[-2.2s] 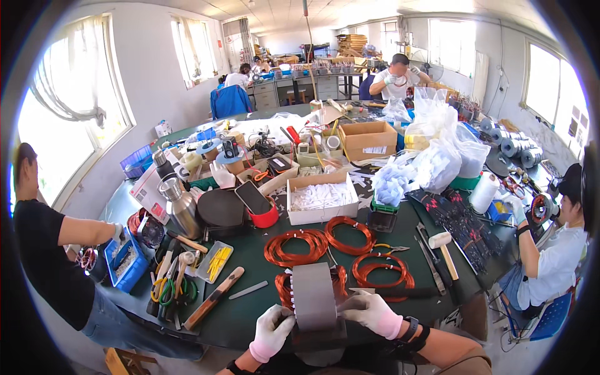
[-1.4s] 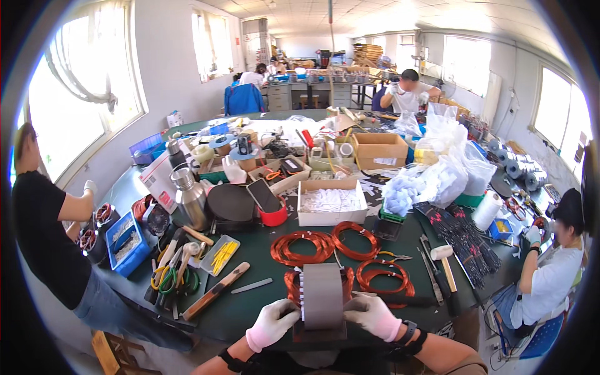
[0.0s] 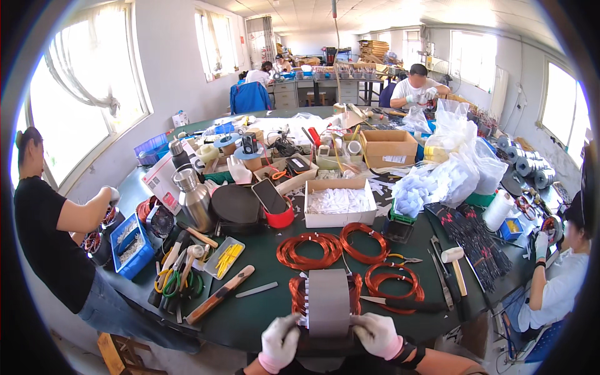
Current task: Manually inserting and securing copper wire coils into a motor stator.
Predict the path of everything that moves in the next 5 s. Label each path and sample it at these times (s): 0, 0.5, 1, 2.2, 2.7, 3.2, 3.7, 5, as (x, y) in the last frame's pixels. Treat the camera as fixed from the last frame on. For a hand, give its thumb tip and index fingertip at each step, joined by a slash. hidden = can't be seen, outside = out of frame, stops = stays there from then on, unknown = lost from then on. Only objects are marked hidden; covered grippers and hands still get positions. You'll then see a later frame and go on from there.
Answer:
grey motor stator with copper windings: (327, 302) (327, 300) (320, 298) (317, 301) (323, 304) (308, 308) (314, 317) (314, 307)
long flat steel blade tool: (442, 279) (442, 279) (442, 279) (442, 279) (442, 279) (442, 279) (443, 280) (409, 302)
left hand: (295, 327)/(295, 312) (302, 294)/(304, 279) (301, 293)/(304, 278) (298, 297)/(298, 280) (302, 302)/(302, 284) (295, 303)/(292, 287) (267, 327)/(266, 315) (288, 314)/(285, 290)
right hand: (357, 324)/(355, 317) (352, 292)/(356, 287) (345, 294)/(352, 290) (344, 296)/(348, 293) (348, 300)/(352, 298) (355, 306)/(360, 291) (449, 299)/(449, 291) (423, 312)/(414, 303)

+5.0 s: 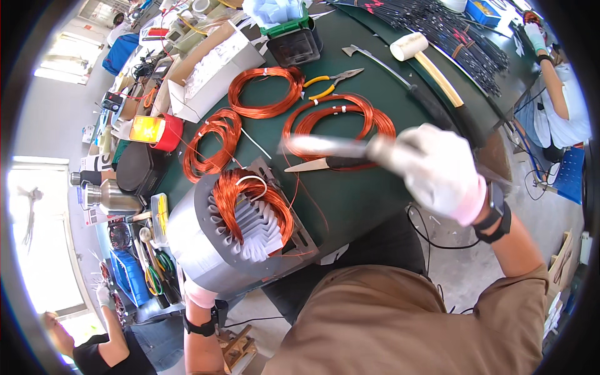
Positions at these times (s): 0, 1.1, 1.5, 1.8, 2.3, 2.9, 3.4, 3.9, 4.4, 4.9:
grey motor stator with copper windings: (228, 232) (225, 245) (229, 262) (218, 233) stops
long flat steel blade tool: (370, 150) (251, 220) (334, 164) (230, 40) (384, 72) (408, 124) stops
pointed blade with long black handle: (342, 163) (342, 163) (342, 163) (342, 163) (342, 163) (342, 163) (342, 163) (342, 163) (427, 162) (424, 175)
black-handled steel presser with T-shaped tip: (408, 84) (408, 84) (408, 84) (408, 84) (408, 84) (405, 80) (393, 138) (386, 131) (416, 116) (447, 100)
left hand: (227, 243)/(204, 219) (225, 279)/(216, 261) (229, 296)/(221, 284) (232, 270)/(221, 258) (235, 267)/(225, 257) (304, 251)/(284, 239) (299, 250)/(278, 240) (299, 249)/(282, 239) (277, 273)/(262, 265) (229, 207)/(213, 175)
right hand: (405, 161)/(379, 150) (283, 218)/(280, 206) (381, 166)/(354, 162) (291, 40)/(263, 38) (418, 93)/(411, 74) (421, 104)/(426, 90) (422, 144)/(422, 134) (423, 141)/(419, 134) (465, 147)/(467, 135) (469, 131)/(481, 127)

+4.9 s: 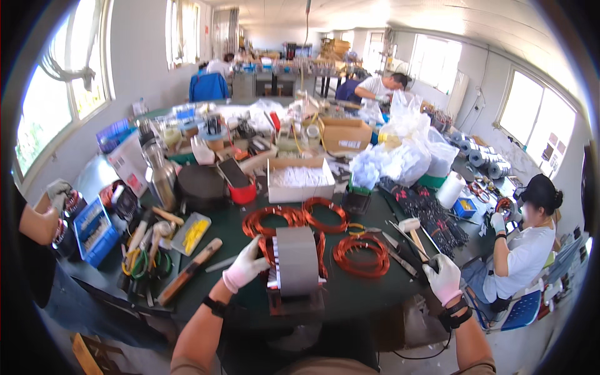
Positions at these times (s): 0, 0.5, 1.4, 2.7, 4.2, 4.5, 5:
grey motor stator with copper windings: (295, 261) (307, 256) (312, 259) (275, 260) (290, 259) stops
pointed blade with long black handle: (409, 255) hidden hidden hidden (393, 236) stops
black-handled steel presser with T-shaped tip: (419, 249) (368, 259) (293, 257) (340, 254) (337, 256) (342, 258) (343, 257)
left hand: (272, 261)/(273, 236) (281, 260)/(282, 239) (279, 260)/(280, 245) (235, 255)/(227, 232) (344, 291)/(339, 276) (353, 316)/(362, 305) (335, 302)/(338, 278)
right hand: (427, 268)/(434, 266) (379, 262)/(381, 259) (363, 267)/(350, 261) (347, 258)/(356, 251) (354, 263)/(357, 259) (351, 264)/(367, 258) (356, 263)/(362, 259)

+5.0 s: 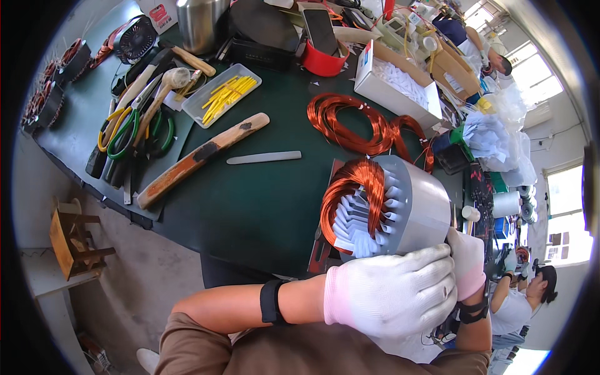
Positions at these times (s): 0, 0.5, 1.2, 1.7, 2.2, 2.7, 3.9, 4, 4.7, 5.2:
black-handled steel presser with T-shaped tip: (435, 238) (445, 245) (445, 245) (445, 245) (445, 245) hidden (440, 230) (440, 231) (510, 187) (423, 128)
flat white plastic stick: (264, 157) (264, 157) (264, 157) (264, 157) (264, 157) (264, 157) (264, 157) (264, 157) (315, 188) hidden
thin yellow slot wedge: hidden hidden hidden (204, 103) (374, 311) (346, 203) hidden hidden (351, 193) hidden
left hand: (423, 314)/(447, 289) (307, 149)/(316, 137) (214, 102)/(209, 103) (195, 107)/(192, 109) (336, 309)/(357, 307) (327, 202)/(317, 198) (341, 186)/(324, 185) (331, 183)/(315, 181) (300, 194)/(303, 181) (333, 205)/(324, 197)
right hand: (433, 242)/(439, 242) (422, 272)/(429, 262) (400, 256)/(399, 256) (400, 270)/(404, 268) (378, 309)/(393, 304) (441, 240)/(445, 236) (442, 236)/(453, 243) (446, 239)/(456, 245) (494, 207)/(478, 203) (446, 164)/(445, 166)

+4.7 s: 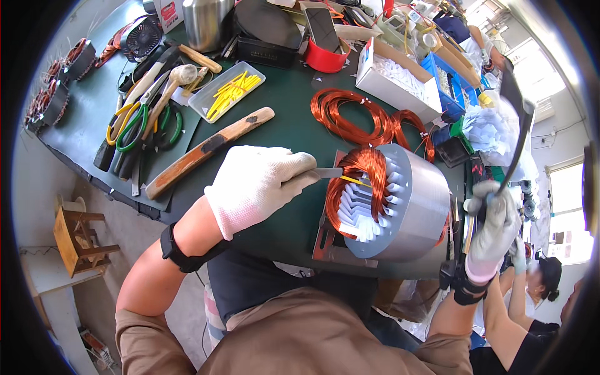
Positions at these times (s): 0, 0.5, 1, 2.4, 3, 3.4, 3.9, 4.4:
black-handled steel presser with T-shaped tip: (509, 173) (416, 113) (463, 202) (463, 201) (462, 211) (460, 212) (463, 222) (468, 226)
flat white plastic stick: (317, 173) hidden hidden (253, 149) stops
left hand: (303, 180)/(305, 168) (335, 192)/(326, 184) (277, 166)/(277, 138) (253, 180)/(258, 168) (259, 188)/(263, 172) (257, 189)/(261, 174) (258, 188)/(261, 173) (253, 186)/(256, 173)
right hand: (494, 193)/(478, 191) (444, 149)/(443, 152) (453, 220)/(457, 221) (451, 207)/(452, 203) (459, 228)/(462, 224) (455, 226)/(455, 224) (455, 249)/(458, 243) (434, 196)/(438, 195)

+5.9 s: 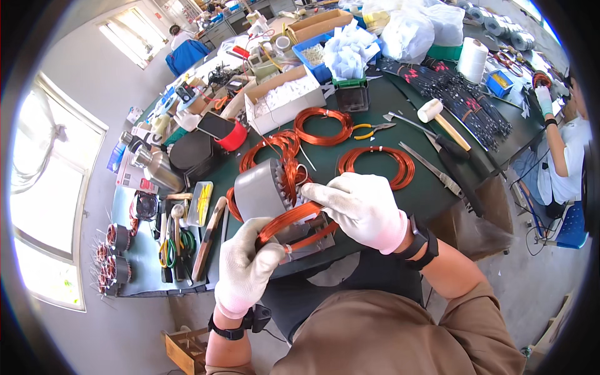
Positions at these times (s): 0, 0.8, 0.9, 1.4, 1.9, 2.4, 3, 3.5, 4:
copper wire coil: (302, 230) (308, 235) (300, 235) (316, 224) (325, 229) (293, 233) (299, 232) stops
left hand: (274, 234)/(273, 230) (250, 236)/(272, 247) (240, 232)/(265, 254) (255, 233)/(279, 256) (280, 248)/(301, 265) (229, 249)/(250, 253) (233, 244)/(256, 245) (231, 243)/(253, 252) (235, 242)/(256, 248)
right hand: (323, 207)/(307, 189) (332, 238)/(315, 201) (325, 255)/(288, 217) (329, 256)/(307, 236) (335, 274)/(336, 266) (462, 207)/(459, 206) (518, 189)/(519, 189) stops

